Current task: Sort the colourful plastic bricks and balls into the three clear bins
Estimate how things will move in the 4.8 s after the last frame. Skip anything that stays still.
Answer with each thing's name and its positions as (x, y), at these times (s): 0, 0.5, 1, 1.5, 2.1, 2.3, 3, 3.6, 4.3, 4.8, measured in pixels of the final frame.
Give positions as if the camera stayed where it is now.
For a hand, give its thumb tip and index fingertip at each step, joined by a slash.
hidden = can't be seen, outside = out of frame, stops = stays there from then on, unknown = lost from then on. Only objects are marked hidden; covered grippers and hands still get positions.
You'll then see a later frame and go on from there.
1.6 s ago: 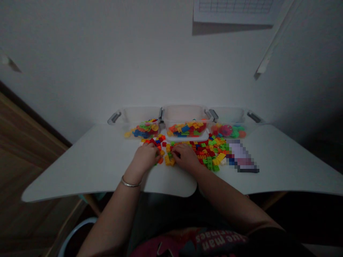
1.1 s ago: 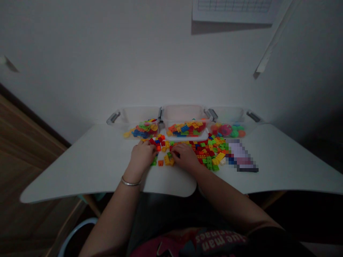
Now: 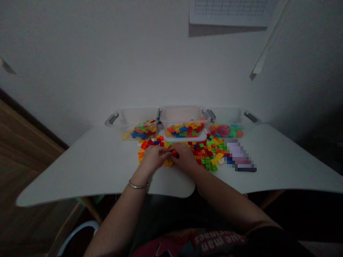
small dark ball: (173, 152) (200, 134) (226, 116) hidden hidden hidden hidden hidden hidden hidden
small orange brick: hidden hidden hidden hidden hidden hidden (169, 136) (199, 110) hidden hidden
left hand: (169, 152)/(168, 154) (163, 151)/(156, 140) (162, 151)/(157, 142) (161, 151)/(157, 143) (158, 143)/(157, 136) (155, 139)/(154, 132) (148, 137)/(146, 134) (147, 138)/(147, 136) (147, 140)/(145, 136) (149, 139)/(150, 135)
right hand: (170, 155)/(168, 153) (188, 137)/(185, 133) (224, 116)/(223, 113) (221, 119)/(218, 117) (173, 143)/(169, 142) (173, 141)/(171, 142) (172, 141)/(171, 143) (200, 110)/(198, 108) (186, 119)/(187, 122) (184, 120)/(189, 123)

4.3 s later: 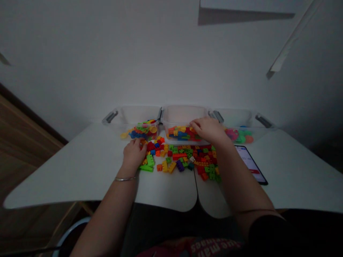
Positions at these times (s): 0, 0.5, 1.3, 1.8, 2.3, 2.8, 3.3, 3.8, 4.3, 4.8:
yellow brick: hidden (147, 141) (154, 139) (160, 142) (172, 128) (200, 122) hidden hidden hidden hidden
red-orange brick: hidden hidden hidden hidden hidden hidden (163, 150) (167, 147) (168, 144) (167, 143)
left hand: (145, 144)/(143, 140) (147, 144)/(148, 139) (153, 142)/(153, 133) (158, 147)/(158, 141) (153, 143)/(154, 138) (160, 151)/(161, 147) (161, 152)/(164, 148) (166, 150)/(168, 144) (165, 148)/(164, 141) (164, 147)/(164, 140)
right hand: (191, 124)/(192, 127) (189, 125)/(193, 128) (175, 131)/(170, 129) (163, 145)/(162, 142) (176, 128)/(174, 126) (203, 120)/(200, 120) (189, 125)/(192, 126) (188, 126)/(191, 124) (171, 137)/(170, 134) (170, 145)/(166, 143)

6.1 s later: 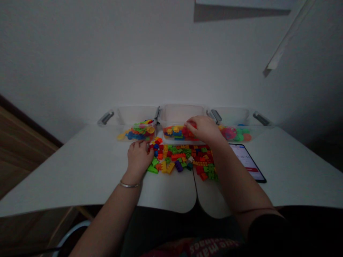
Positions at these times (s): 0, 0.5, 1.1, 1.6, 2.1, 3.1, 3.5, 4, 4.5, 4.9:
small white brick: hidden hidden (149, 143) (161, 145) (175, 127) hidden hidden hidden hidden hidden
small white brick: hidden hidden hidden hidden hidden hidden hidden (153, 142) (164, 147) (166, 144)
left hand: (151, 148)/(148, 143) (147, 147)/(147, 143) (150, 144)/(148, 140) (160, 144)/(156, 134) (153, 143)/(154, 138) (149, 145)/(150, 142) (147, 146)/(147, 145) (154, 143)/(152, 139) (162, 146)/(158, 136) (158, 145)/(159, 139)
right hand: (186, 124)/(187, 124) (169, 136)/(168, 138) (169, 140)/(167, 142) (163, 146)/(159, 143) (176, 130)/(172, 127) (191, 120)/(191, 122) (182, 124)/(178, 126) (171, 140)/(167, 140) (164, 148)/(162, 148) (167, 144)/(164, 144)

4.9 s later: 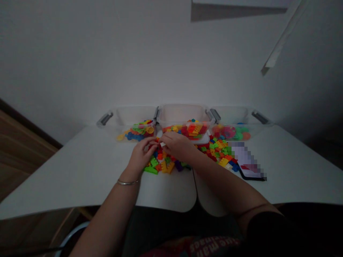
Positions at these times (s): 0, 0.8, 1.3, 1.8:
left hand: (156, 145)/(156, 140) (147, 147)/(148, 146) (147, 151)/(146, 150) (149, 150)/(149, 152)
right hand: (164, 145)/(161, 145) (196, 119)/(193, 119) (194, 119)/(193, 119) (180, 125)/(176, 126)

